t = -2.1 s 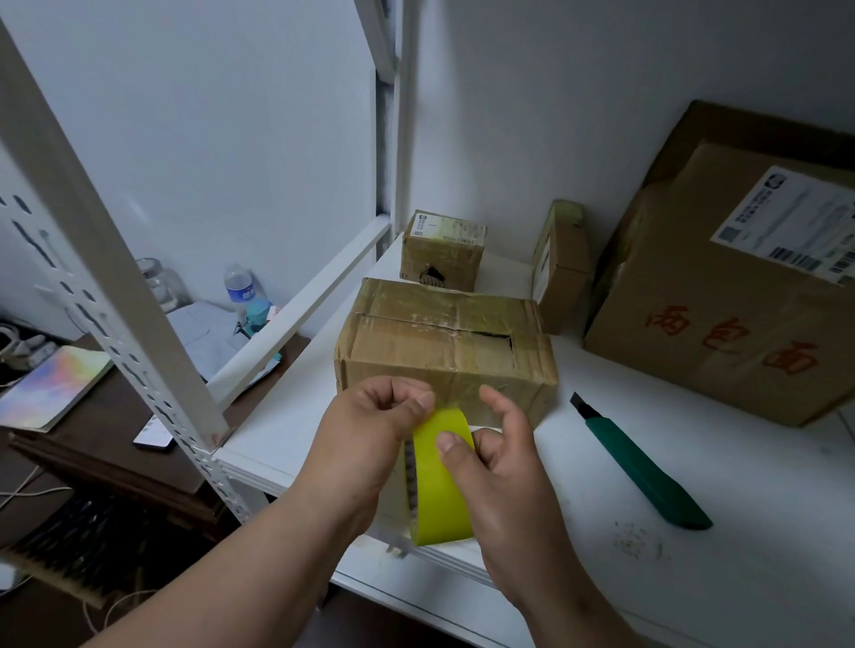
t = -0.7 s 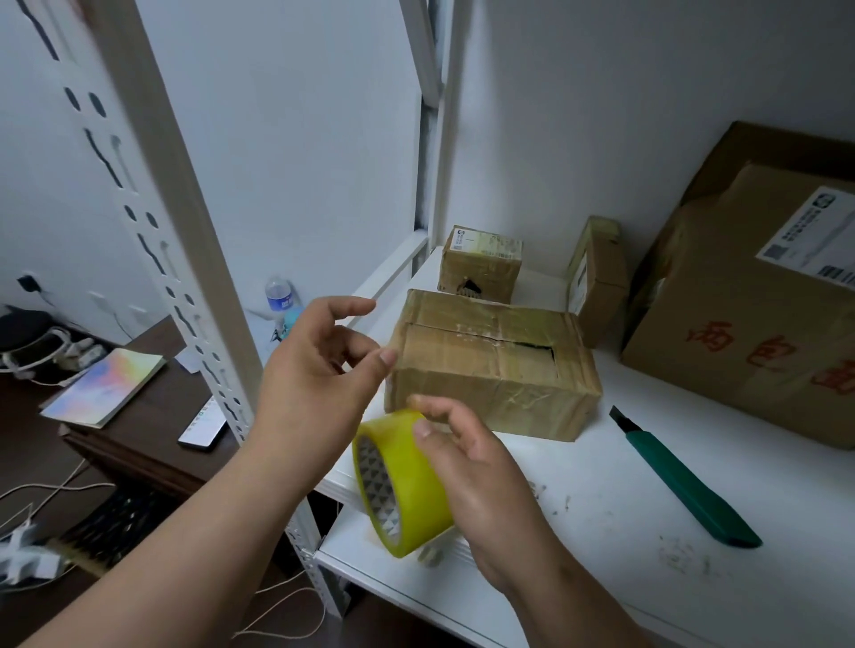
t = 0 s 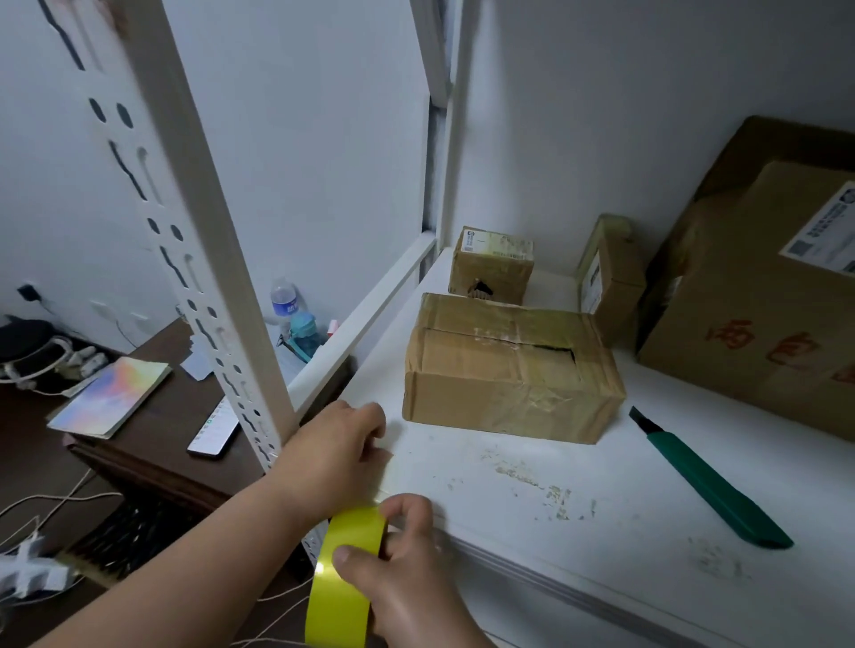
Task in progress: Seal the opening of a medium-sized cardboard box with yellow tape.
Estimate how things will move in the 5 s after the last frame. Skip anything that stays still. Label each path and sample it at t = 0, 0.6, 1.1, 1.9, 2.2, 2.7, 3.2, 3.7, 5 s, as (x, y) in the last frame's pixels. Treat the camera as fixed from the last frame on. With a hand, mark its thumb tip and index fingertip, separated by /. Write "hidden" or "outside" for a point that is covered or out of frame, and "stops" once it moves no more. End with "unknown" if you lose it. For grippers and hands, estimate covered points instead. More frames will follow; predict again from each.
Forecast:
yellow tape roll: (343, 577) (342, 566) (359, 559) (359, 559) (359, 559) (359, 559) (337, 568) (365, 568) (578, 521)
medium cardboard box: (510, 369) (510, 369) (510, 369) (523, 377) (524, 378) (516, 374) (527, 382) stops
left hand: (387, 448)/(377, 429) (372, 416)/(380, 414) (394, 367)/(389, 357) (498, 402)/(480, 334) (493, 401)/(483, 332) (429, 391)/(415, 329) (361, 434)/(380, 396) (379, 457)/(398, 426) (567, 315)/(584, 270)
right hand: (327, 558)/(371, 513) (336, 572)/(364, 506) (449, 486)/(450, 486) (552, 421)/(580, 373) (558, 410)/(580, 373) (572, 419)/(607, 379) (289, 558)/(308, 544) (346, 505)/(337, 532) (582, 483)/(574, 531)

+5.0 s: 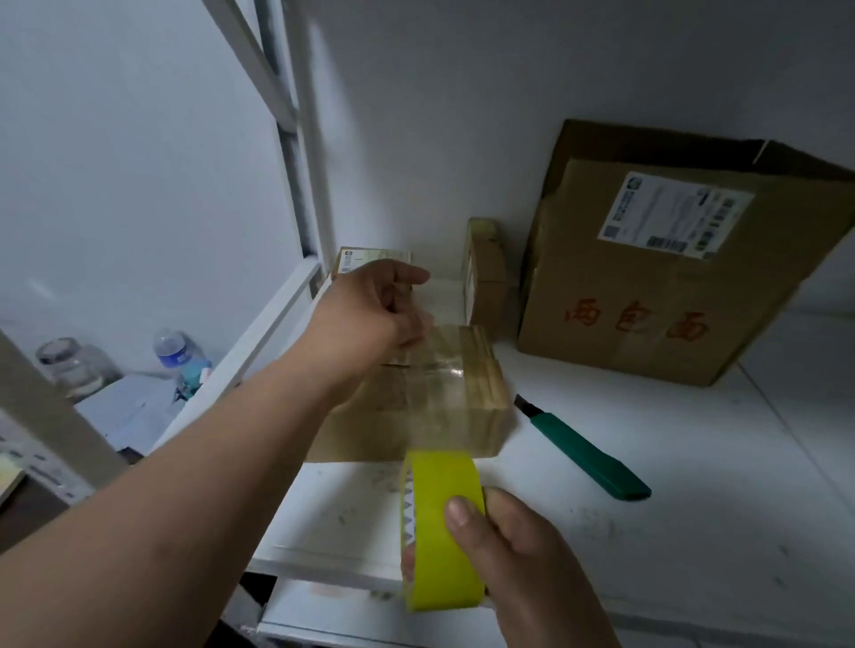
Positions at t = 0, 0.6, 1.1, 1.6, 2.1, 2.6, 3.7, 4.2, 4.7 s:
yellow tape roll: (442, 529) (474, 480) (474, 477) (472, 484) (470, 478) (465, 485) stops
left hand: (417, 326)/(424, 281) (447, 303)/(446, 275) (442, 313)/(437, 296) (441, 311)/(448, 314) (446, 323)/(452, 322) (461, 379)/(469, 341) (450, 411)/(446, 353) (435, 409)/(447, 354) (435, 408)/(427, 340)
right hand: (431, 493)/(439, 540) (480, 453)/(464, 453) (477, 431)/(468, 442) (472, 441)/(462, 448) (475, 458)/(455, 448) (465, 464)/(449, 456) (442, 391)/(480, 346) (450, 353)/(486, 336) (443, 349)/(479, 343)

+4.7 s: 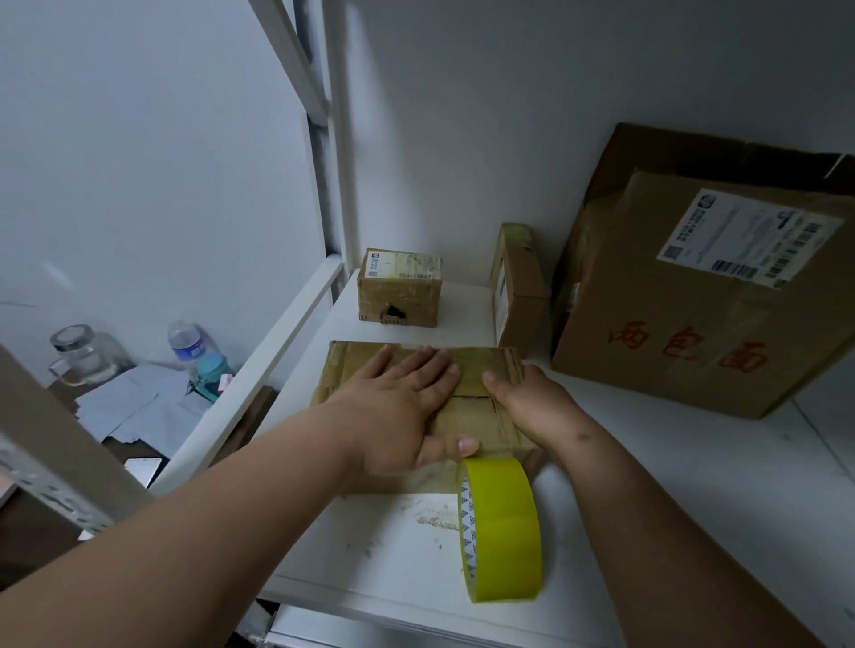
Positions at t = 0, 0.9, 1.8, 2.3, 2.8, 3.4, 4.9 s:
yellow tape roll: (500, 528) (500, 528) (502, 576) (472, 534) (474, 531) (471, 536) (462, 545)
green utility knife: (664, 512) (664, 512) (664, 512) (664, 512) (664, 512) (635, 463) (609, 511)
left hand: (475, 441)/(462, 360) (455, 434)/(476, 390) (428, 434)/(484, 398) (419, 412)/(451, 373) (426, 432)/(437, 461) (468, 462)/(474, 468) (467, 473)/(469, 467)
right hand: (478, 369)/(513, 361) (484, 435)/(511, 371) (526, 580)/(498, 583) (465, 546)/(467, 545) (577, 512)/(585, 485) (637, 463)/(616, 424) (620, 508)/(594, 474)

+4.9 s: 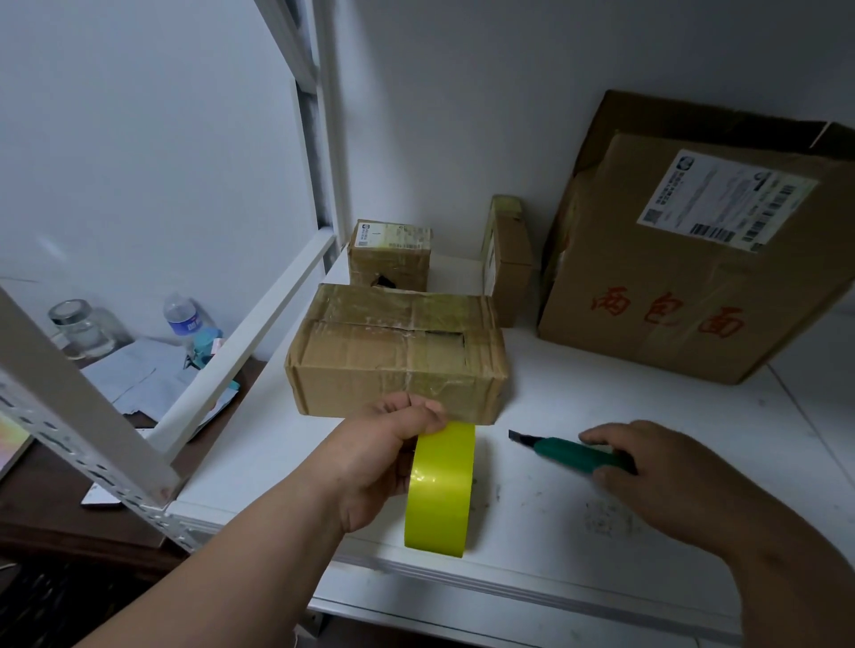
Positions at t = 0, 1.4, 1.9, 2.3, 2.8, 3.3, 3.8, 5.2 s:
yellow tape roll: (440, 488) (398, 501) (410, 477) (395, 471) (402, 483) (413, 487) (374, 482) (216, 639)
green utility knife: (577, 454) (590, 480) stops
left hand: (447, 424)/(448, 417) (419, 440)/(430, 425) (415, 394)/(418, 409) (396, 394)/(398, 410) (397, 391)/(402, 402) (399, 401)/(392, 366) (365, 392)/(365, 400) (270, 476)/(264, 454)
right hand: (593, 458)/(570, 429) (448, 388)/(471, 358) (430, 425)/(440, 411) (393, 452)/(431, 391) (401, 424)/(398, 404) (422, 404)/(415, 420) (355, 475)/(380, 394) (211, 624)/(272, 569)

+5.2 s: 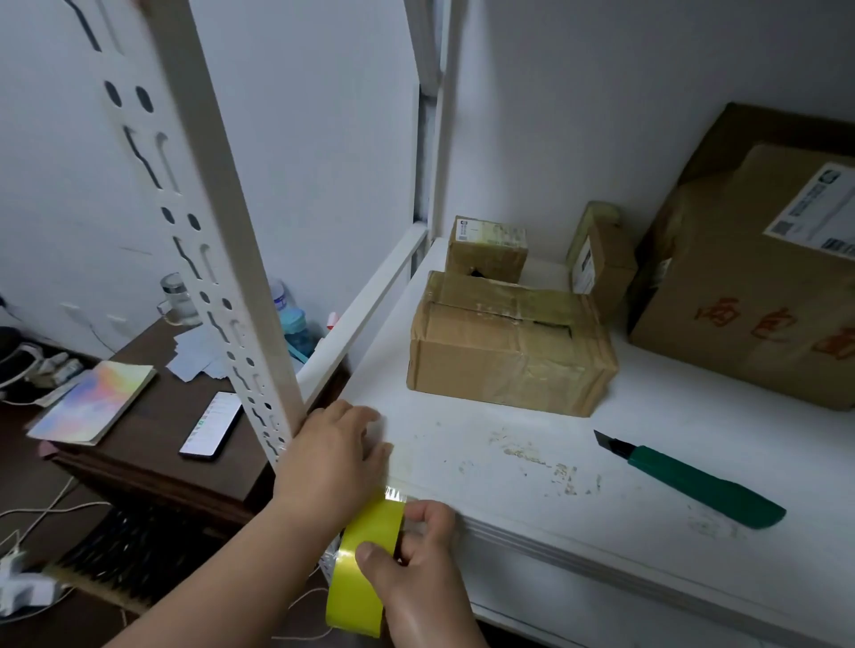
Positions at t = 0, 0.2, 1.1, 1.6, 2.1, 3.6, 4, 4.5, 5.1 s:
yellow tape roll: (363, 564) (365, 563) (400, 545) (400, 545) (400, 545) (377, 545) (385, 523) (448, 464) (566, 468)
left hand: (389, 437)/(382, 417) (388, 423)/(379, 410) (530, 351)/(516, 306) (526, 367)/(518, 327) (458, 322)/(447, 285) (381, 443)/(359, 442) (395, 443)/(381, 419) (442, 363)/(437, 324) (514, 350)/(509, 316)
right hand: (353, 552)/(393, 518) (352, 553)/(391, 521) (558, 351)/(554, 324) (557, 360)/(550, 327) (590, 363)/(585, 322) (385, 470)/(352, 502) (396, 442)/(366, 476) (449, 434)/(415, 427) (573, 454)/(519, 440)

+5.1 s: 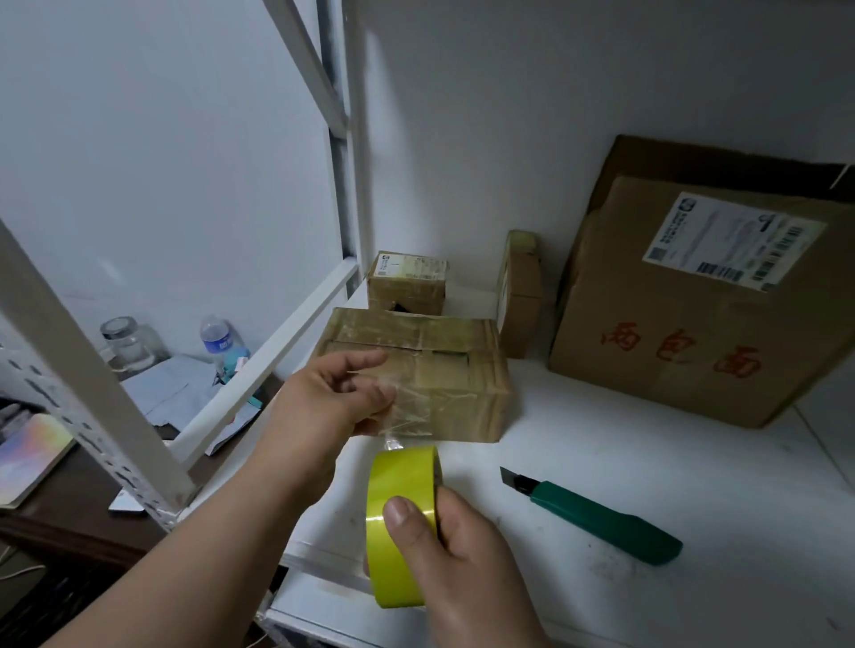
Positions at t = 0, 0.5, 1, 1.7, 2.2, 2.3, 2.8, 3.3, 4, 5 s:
yellow tape roll: (402, 525) (448, 472) (427, 446) (451, 469) (457, 464) (457, 466) (453, 473) (458, 463) (445, 348) (427, 448)
medium cardboard box: (414, 374) (414, 374) (414, 374) (414, 374) (414, 374) (414, 374) (414, 374) (402, 388) (353, 386) (383, 344)
left hand: (389, 392)/(386, 357) (437, 342)/(438, 323) (445, 290)/(449, 274) (460, 282)/(459, 272) (456, 300)/(455, 294) (457, 302)/(454, 304) (441, 311)/(466, 321) (453, 339)/(451, 314) (401, 359)/(411, 346) (397, 340)/(405, 276)
right hand: (395, 513)/(374, 493) (430, 519)/(412, 456) (420, 438)/(427, 444) (440, 433)/(446, 457) (437, 428)/(449, 431) (437, 429)/(449, 435) (440, 435)/(445, 444) (457, 430)/(453, 441) (452, 354)/(441, 334) (418, 432)/(413, 443)

